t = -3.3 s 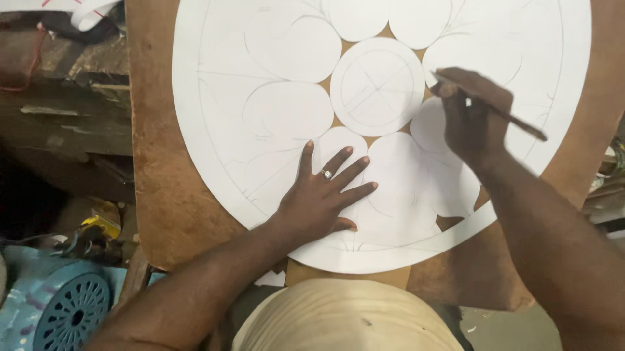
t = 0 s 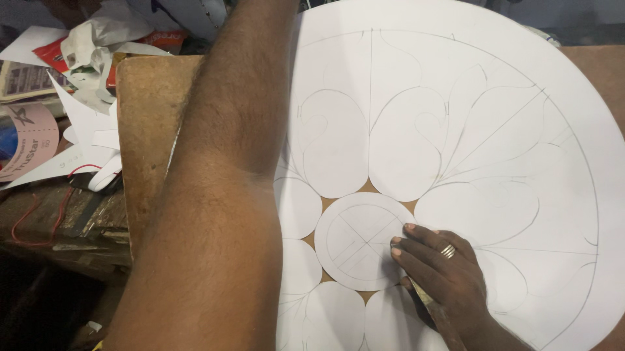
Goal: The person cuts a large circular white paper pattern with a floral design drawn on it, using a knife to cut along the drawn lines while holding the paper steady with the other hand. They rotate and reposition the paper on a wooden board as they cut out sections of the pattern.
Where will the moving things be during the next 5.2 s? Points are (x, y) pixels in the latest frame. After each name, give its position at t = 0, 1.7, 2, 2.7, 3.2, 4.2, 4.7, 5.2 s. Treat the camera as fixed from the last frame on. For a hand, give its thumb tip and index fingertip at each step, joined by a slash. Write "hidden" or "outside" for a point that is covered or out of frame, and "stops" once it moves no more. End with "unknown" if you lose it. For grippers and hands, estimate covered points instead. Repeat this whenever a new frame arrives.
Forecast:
large round white paper floral pattern: (367, 241) (367, 241) (367, 241) (367, 241) (373, 225) (377, 218) (386, 192) (374, 175)
knife with dark red handle: (432, 308) (430, 308) (430, 308) (440, 310) (466, 310) (419, 328) (441, 295) (425, 229)
right hand: (400, 274)/(394, 250) (398, 278)/(392, 252) (399, 274)/(394, 250) (400, 265)/(396, 245) (430, 280)/(419, 249) (406, 301)/(403, 275) (428, 268)/(422, 239) (413, 204)/(411, 180)

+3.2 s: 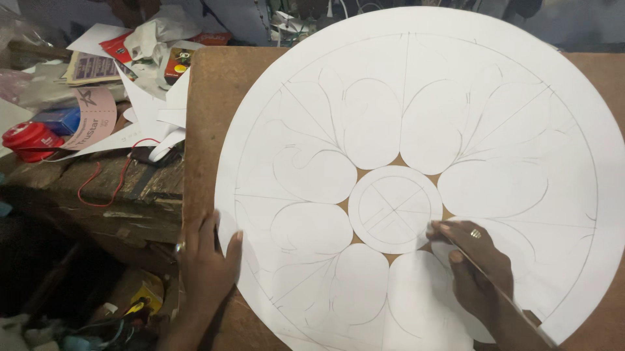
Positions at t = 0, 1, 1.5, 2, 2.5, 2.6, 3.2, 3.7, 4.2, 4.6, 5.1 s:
large round white paper floral pattern: (394, 210) (398, 201) (408, 179) (396, 165) (427, 190) (429, 188) (428, 195) stops
knife with dark red handle: (483, 276) (437, 300) (459, 270) (444, 209) (498, 278) (494, 265) (462, 236) (461, 234) (456, 229) (457, 229) (450, 237)
left hand: (239, 238)/(213, 213) (253, 284)/(231, 265) (266, 285)/(248, 266) (383, 292)/(373, 252) (387, 271)/(368, 217) (388, 269)/(375, 225) (395, 283)/(385, 243) stops
right hand: (451, 250)/(440, 225) (425, 276)/(423, 251) (446, 246)/(442, 218) (434, 187)/(433, 164) (452, 250)/(441, 233) (444, 245)/(439, 230) (415, 229)/(415, 232) (415, 230)/(413, 234) (413, 228)/(412, 234) (413, 229)/(412, 232) (407, 239)/(408, 241)

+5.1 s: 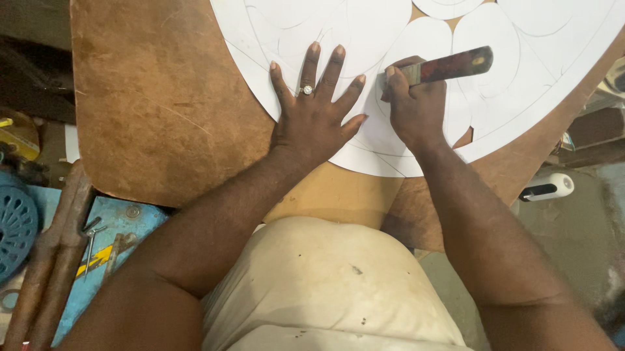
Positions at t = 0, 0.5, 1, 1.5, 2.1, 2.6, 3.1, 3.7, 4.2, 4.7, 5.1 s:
knife with dark red handle: (437, 69) (429, 80) (424, 85) (439, 89) outside hidden hidden hidden hidden hidden (442, 93)
left hand: (362, 122)/(359, 80) (359, 123)/(357, 81) (358, 124)/(356, 81) (360, 119)/(362, 74) (332, 119)/(333, 80) (327, 125)/(326, 79) (330, 123)/(334, 82) (331, 124)/(334, 84) (339, 117)/(345, 72) (350, 108)/(351, 65) (349, 103)/(349, 62)
right hand: (392, 70)/(388, 76) (385, 84)/(382, 88) (386, 97)/(385, 104) (395, 101)/(393, 101) outside outside outside outside outside (529, 58)/(520, 63) (390, 89)/(387, 92)

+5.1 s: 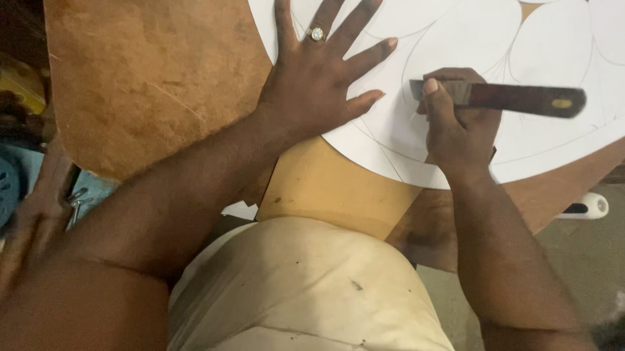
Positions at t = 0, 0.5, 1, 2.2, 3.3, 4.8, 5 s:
knife with dark red handle: (496, 97) (487, 83) (489, 78) (491, 93) (510, 56) (498, 55) (495, 57)
right hand: (431, 84)/(427, 86) (425, 75)/(421, 84) (426, 74)/(421, 81) (429, 82)/(427, 83) (448, 40)/(441, 44) (430, 52)/(425, 58) (427, 56)/(421, 62)

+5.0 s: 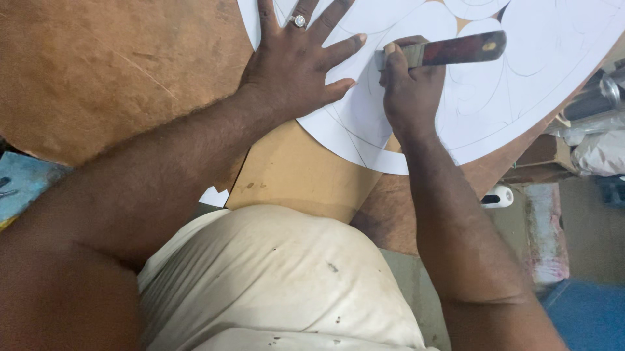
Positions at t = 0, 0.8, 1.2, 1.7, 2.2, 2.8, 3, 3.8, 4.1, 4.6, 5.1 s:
large round white paper floral pattern: (435, 21) (435, 21) (435, 21) (435, 21) (435, 21) (435, 21) outside (268, 6) (253, 18) stops
knife with dark red handle: (442, 52) (429, 68) (423, 78) (446, 101) (447, 107) (442, 109) (436, 112) (449, 128) (447, 115) (455, 45) (459, 32)
left hand: (349, 83)/(355, 37) (348, 85)/(355, 37) (348, 86)/(356, 38) (360, 91)/(374, 56) (369, 93)/(370, 87) (353, 116)/(368, 78) (354, 121)/(369, 81) (356, 154)/(376, 116) (349, 114)/(359, 64) (366, 73)/(375, 27) (372, 76)/(379, 30)
right hand: (392, 47)/(386, 54) (382, 65)/(377, 71) (378, 78)/(378, 83) (405, 81)/(401, 77) (408, 87)/(405, 80) (402, 89)/(398, 82) (399, 91)/(394, 86) (431, 98)/(429, 83) (427, 85)/(425, 69) (405, 32)/(402, 42) (408, 24)/(405, 36)

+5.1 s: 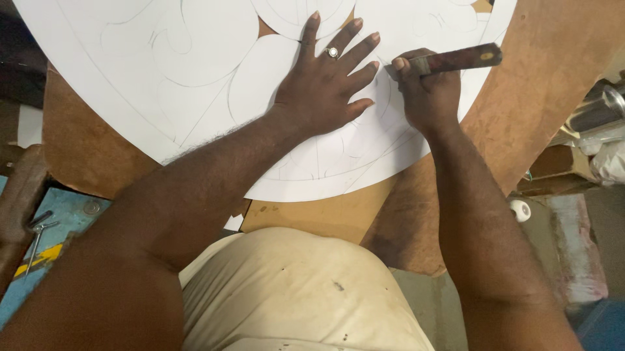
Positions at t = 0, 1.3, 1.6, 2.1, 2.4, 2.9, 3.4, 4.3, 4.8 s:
knife with dark red handle: (444, 62) (442, 72) (442, 75) (442, 88) (441, 95) (439, 102) (442, 64) (410, 43) (421, 41)
right hand: (397, 58)/(396, 68) (400, 74)/(395, 82) (400, 77)/(395, 86) (399, 88)/(395, 95) (399, 94)/(395, 102) (398, 99)/(392, 108) (395, 65)/(395, 73) (383, 52)/(396, 67) (388, 57)/(393, 70)

